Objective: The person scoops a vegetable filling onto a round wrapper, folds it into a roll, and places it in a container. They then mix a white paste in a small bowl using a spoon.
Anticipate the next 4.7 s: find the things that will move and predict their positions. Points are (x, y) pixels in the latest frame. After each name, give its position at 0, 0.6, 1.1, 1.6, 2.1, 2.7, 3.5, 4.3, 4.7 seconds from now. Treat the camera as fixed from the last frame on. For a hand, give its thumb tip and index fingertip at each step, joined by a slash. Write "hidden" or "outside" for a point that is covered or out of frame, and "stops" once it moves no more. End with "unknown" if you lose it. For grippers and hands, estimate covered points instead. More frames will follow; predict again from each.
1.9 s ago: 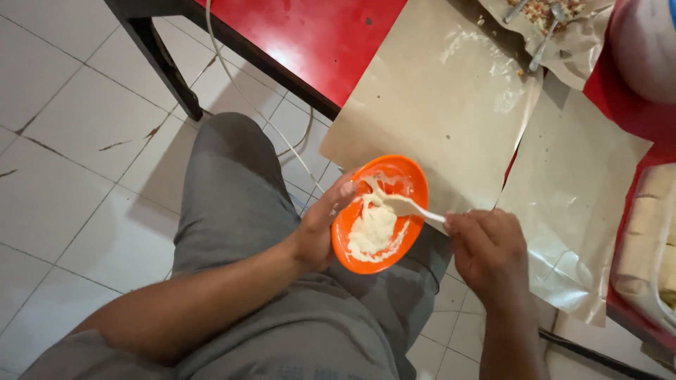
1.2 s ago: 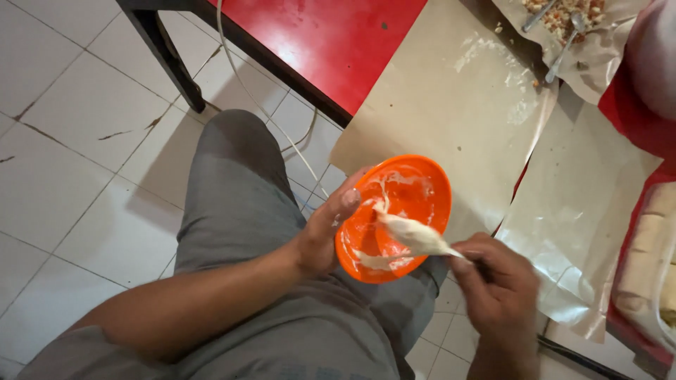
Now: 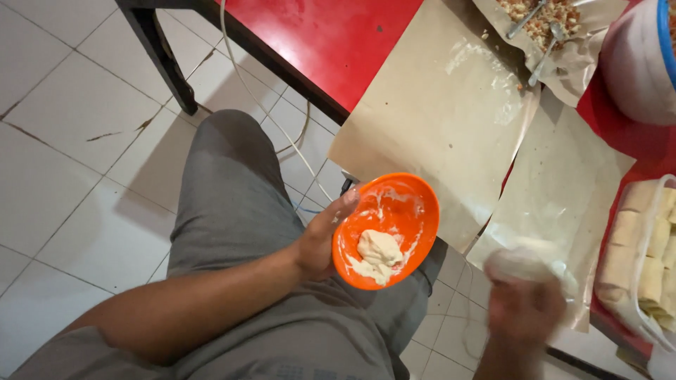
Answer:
small orange bowl: (386, 231) (391, 225) (372, 196) (383, 196) (388, 211) (382, 203) (376, 200) (372, 191) (363, 185)
white plastic spoon: (518, 266) (445, 220) (393, 223) (371, 249) (478, 253) (475, 240) (412, 216) (396, 207) (388, 196)
left hand: (358, 195)/(391, 198) (363, 189)/(399, 194) (343, 184)/(363, 158) (355, 212)/(372, 153) (343, 190)/(381, 171) (342, 180)/(378, 171) (340, 179)/(369, 168) (330, 161)/(382, 166) (319, 158)/(366, 152)
right hand: (530, 276)/(506, 276) (475, 245)/(476, 247) (418, 257)/(410, 240) (389, 260)/(368, 271) (478, 282)/(476, 283) (456, 266)/(454, 260) (431, 249)/(434, 245) (361, 261)/(338, 237) (361, 292)/(318, 290)

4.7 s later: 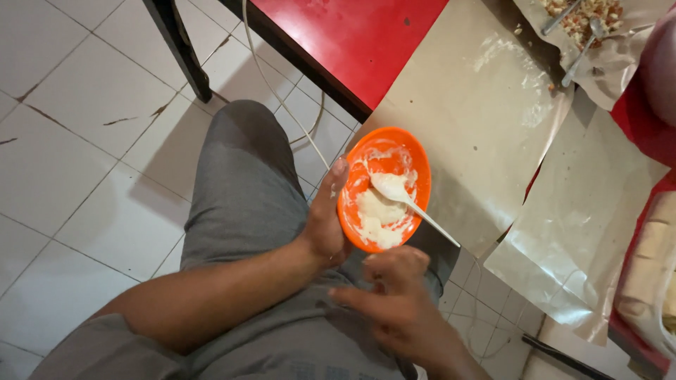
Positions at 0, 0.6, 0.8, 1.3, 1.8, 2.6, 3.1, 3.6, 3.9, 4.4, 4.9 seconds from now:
small orange bowl: (384, 190) (386, 190) (383, 183) (395, 208) (411, 226) (391, 213) (389, 212) (402, 225) (396, 213) (393, 196) (390, 197)
white plastic spoon: (410, 203) (415, 202) (414, 197) (419, 199) (445, 192) (443, 205) (444, 211) (439, 188) (438, 202) (417, 244) (419, 217)
left hand: (341, 161)/(389, 155) (335, 156)/(383, 155) (331, 154)/(375, 151) (372, 179)/(390, 169) (387, 195)/(434, 188) (363, 177)/(411, 190) (369, 184)/(397, 188) (388, 191)/(421, 190) (381, 185)/(398, 188) (380, 196)/(385, 154) (362, 209)/(380, 153)
right hand: (375, 299)/(332, 295) (478, 259)/(437, 239) (490, 261)/(483, 228) (457, 225)/(444, 208) (500, 212)/(480, 202) (507, 223)/(473, 209) (489, 224)/(478, 214) (505, 204)/(465, 193) (491, 220)/(464, 208) (465, 269)/(440, 248) (454, 240)/(433, 225)

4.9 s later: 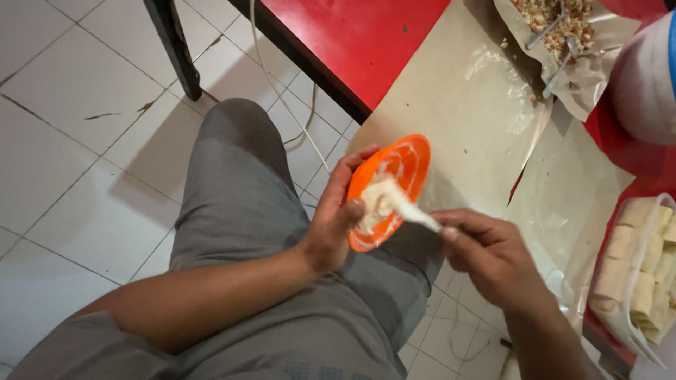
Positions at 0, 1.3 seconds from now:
left hand: (364, 202)/(378, 151) (359, 171)/(401, 173)
right hand: (446, 235)/(426, 222) (453, 223)/(448, 212)

